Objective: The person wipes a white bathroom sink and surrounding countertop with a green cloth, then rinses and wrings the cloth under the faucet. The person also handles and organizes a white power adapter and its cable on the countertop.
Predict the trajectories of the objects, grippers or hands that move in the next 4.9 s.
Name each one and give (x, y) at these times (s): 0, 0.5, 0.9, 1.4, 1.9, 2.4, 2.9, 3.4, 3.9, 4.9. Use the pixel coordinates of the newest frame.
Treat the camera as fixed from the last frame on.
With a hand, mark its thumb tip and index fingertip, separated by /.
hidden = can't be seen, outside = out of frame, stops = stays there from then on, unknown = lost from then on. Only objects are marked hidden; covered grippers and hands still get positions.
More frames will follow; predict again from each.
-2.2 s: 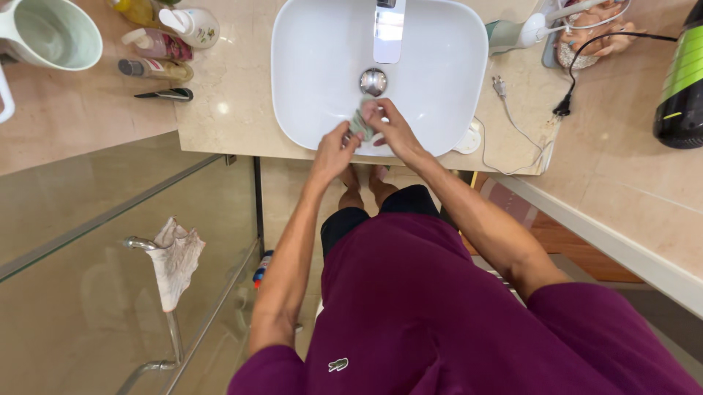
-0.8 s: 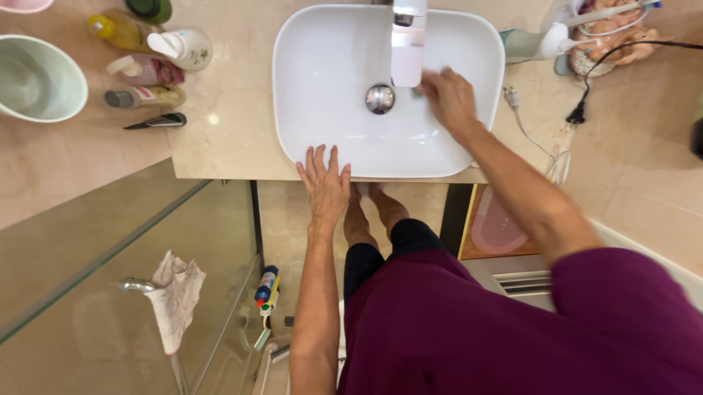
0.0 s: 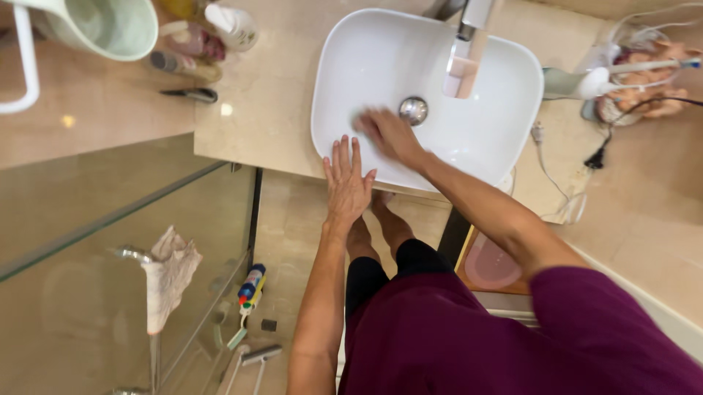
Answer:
green and pink cloth: (360, 121) (419, 156) (395, 146) (410, 147) (412, 158) (498, 76) (358, 133) (450, 106) (358, 108) (393, 46)
left hand: (374, 171)/(353, 140) (364, 177)/(338, 144) (383, 167)/(372, 147) (410, 162)/(408, 164) (427, 157)/(424, 157) (367, 183)/(367, 177) (353, 201)/(355, 197) (348, 207)/(349, 203) (344, 202)/(345, 199) (327, 163)/(301, 138)
right hand: (363, 127)/(369, 125) (432, 163)/(416, 149) (412, 165)/(403, 150) (420, 172)/(423, 172) (433, 187)/(450, 153) (487, 110)/(492, 96) (376, 164)/(368, 138) (438, 132)/(450, 99) (355, 148)/(354, 119) (437, 66)/(438, 53)

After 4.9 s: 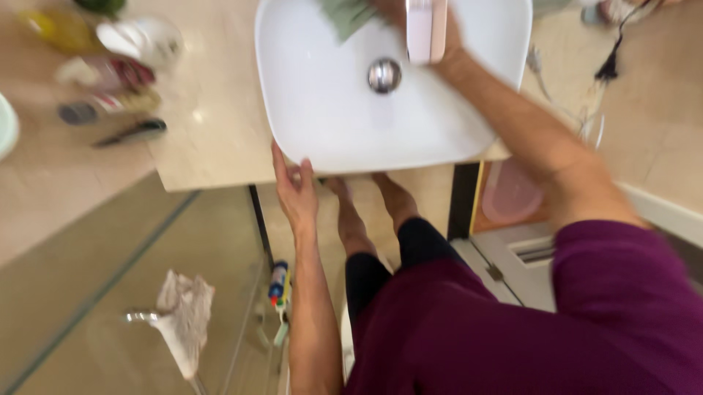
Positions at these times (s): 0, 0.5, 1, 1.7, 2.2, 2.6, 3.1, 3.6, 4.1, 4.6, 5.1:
green and pink cloth: (349, 15) (414, 143) (303, 201) (297, 185) (248, 217) (227, 147) stops
green and white water flosser: (557, 10) (557, 10) (557, 10) (557, 10) (557, 10) (557, 10) (557, 10) (557, 10) outside outside outside
white charging base with cord: (498, 140) (498, 140) (498, 140) (498, 140) (498, 140) (498, 140) (498, 140) (499, 131) (506, 116) (489, 97) (489, 97)
left hand: (311, 167)/(277, 148) (317, 172)/(283, 153) (282, 225)/(265, 208) (269, 213)/(246, 186) (229, 227)/(230, 221) (228, 182)/(210, 169) (429, 154)/(431, 142) (588, 38)/outside outside outside (537, 7)/outside
right hand: (403, 27)/(401, 11) (407, 170)/(409, 159) (294, 223)/(296, 216) (313, 222)/(323, 176) (279, 235)/(278, 226) (363, 229)/(357, 214) (475, 166)/(504, 135) (495, 150)/(517, 115) (508, 132)/(530, 100) (530, 0)/outside outside

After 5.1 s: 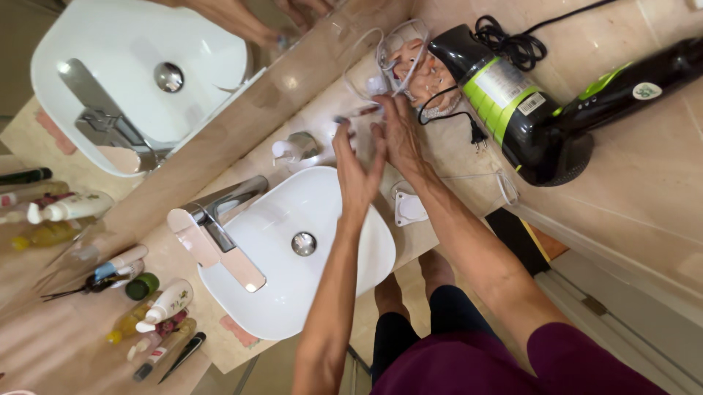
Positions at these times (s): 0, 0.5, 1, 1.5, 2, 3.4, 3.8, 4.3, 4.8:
white electric toothbrush with blue head: (362, 112) (355, 95) (379, 90) (357, 92) (363, 99) (344, 100) (343, 92) (379, 81) (375, 78)
white power adapter with cable: (376, 86) (376, 86) (376, 86) (376, 86) (376, 86) (346, 89) (339, 82) (342, 115) (342, 115)
left hand: (379, 150)/(347, 129) (370, 107)/(361, 104) (385, 103)/(384, 86) (360, 102)/(360, 90) (362, 111)/(361, 85) (359, 109)/(331, 89) (360, 102)/(327, 83) (375, 97)/(367, 53) (386, 96)/(358, 61)
right hand: (375, 128)/(376, 99) (383, 144)/(390, 101) (413, 120)/(458, 91) (414, 119)/(465, 98) (400, 100)/(399, 99) (362, 81)/(358, 91) (363, 93)/(363, 89) (410, 223)/(415, 183) (405, 213)/(414, 176)

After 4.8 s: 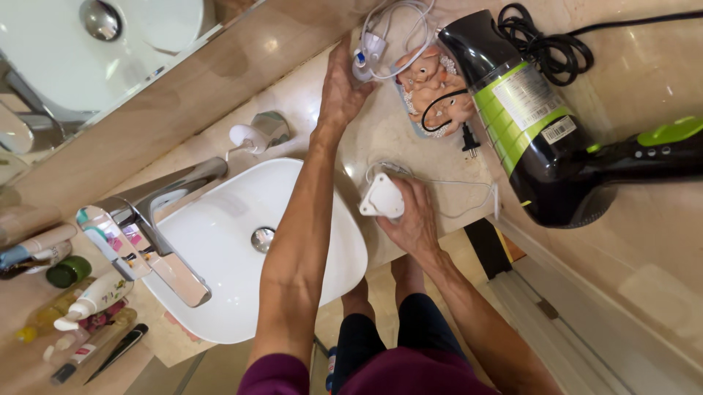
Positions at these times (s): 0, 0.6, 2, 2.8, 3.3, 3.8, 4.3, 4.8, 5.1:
green and white water flosser: (259, 133) (259, 133) (259, 133) (259, 133) (259, 133) (259, 133) (259, 133) (258, 135) (232, 170)
white charging base with cord: (382, 197) (382, 157) (372, 54) (386, 18) (395, 20) (389, 27) stops
white electric toothbrush with blue head: (360, 63) (366, 59) (325, 125) stops
left hand: (372, 81)/(343, 35) (370, 80)/(367, 43) (365, 81)/(350, 67) (361, 35)/(353, 23) (374, 40)/(366, 29) (363, 59)/(370, 55) (395, 137)/(383, 103) (273, 130)/(227, 131) (251, 179)/(194, 176)
right hand: (379, 215)/(393, 177) (373, 176)/(398, 138) (366, 79)/(372, 66) (399, 167)/(399, 157) (392, 132)/(390, 115) (426, 20)/(418, 1) (423, 35)/outside (383, 123)/(392, 81) (381, 123)/(389, 82)

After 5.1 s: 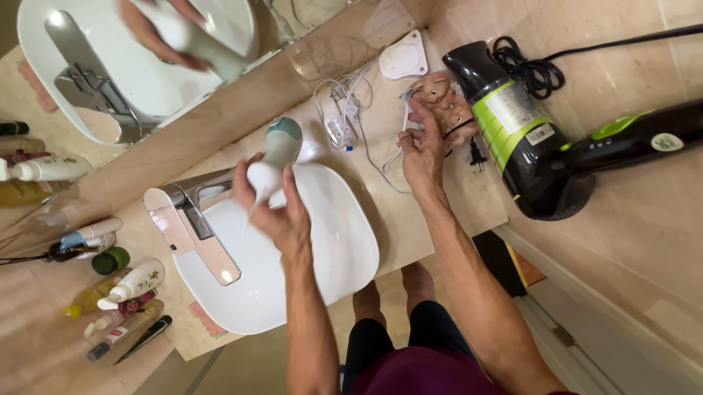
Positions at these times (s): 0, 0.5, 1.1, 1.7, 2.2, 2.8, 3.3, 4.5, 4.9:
green and white water flosser: (275, 159) (416, 51) (419, 35) (414, 38) stops
left hand: (289, 169)/(245, 160) (417, 69)/(421, 27) (411, 52)/(414, 21) (407, 74)/(394, 66) (408, 63)/(407, 52) (384, 29)/(383, 12) (399, 86)/(391, 86) (364, 47)/(365, 52) (362, 58)/(362, 61)
right hand: (402, 137)/(412, 102) (407, 139)/(413, 106) (409, 139)/(417, 109) (427, 89)/(430, 76) (460, 32)/(458, 14) (418, 74)/(441, 32) (428, 114)/(424, 107) (399, 116)/(404, 106) (384, 154)/(395, 156)

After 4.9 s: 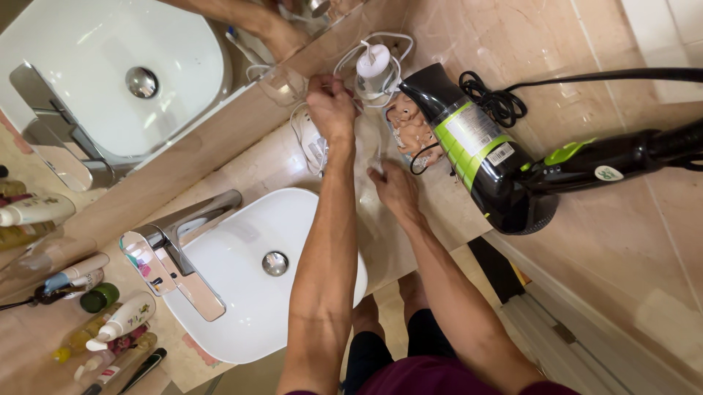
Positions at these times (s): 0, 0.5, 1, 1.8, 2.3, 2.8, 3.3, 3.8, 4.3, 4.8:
white electric toothbrush with blue head: (330, 161) (330, 161) (330, 161) (321, 162) (332, 150) (339, 141) (350, 117) (339, 145) (340, 110) (342, 134)
white power adapter with cable: (316, 149) (316, 149) (316, 149) (322, 150) (332, 140) (342, 130) (356, 112) (334, 130) (339, 100) (331, 123)
left hand: (337, 77)/(337, 80) (367, 118)/(369, 95) (411, 105)/(400, 69) (336, 150)/(317, 146) (346, 142)/(327, 134) (351, 140)/(333, 125) (367, 122)/(341, 98) (364, 142)/(335, 109) (375, 118)/(348, 87) (357, 145)/(333, 109)
right hand: (369, 168)/(381, 169) (427, 100)/(404, 116) (411, 56)/(410, 49) (351, 130)/(356, 128) (409, 70)/(402, 61) (434, 53)/(419, 58) (409, 120)/(414, 110) (410, 89)/(429, 68) (401, 80)/(410, 47) (396, 117)/(386, 96)

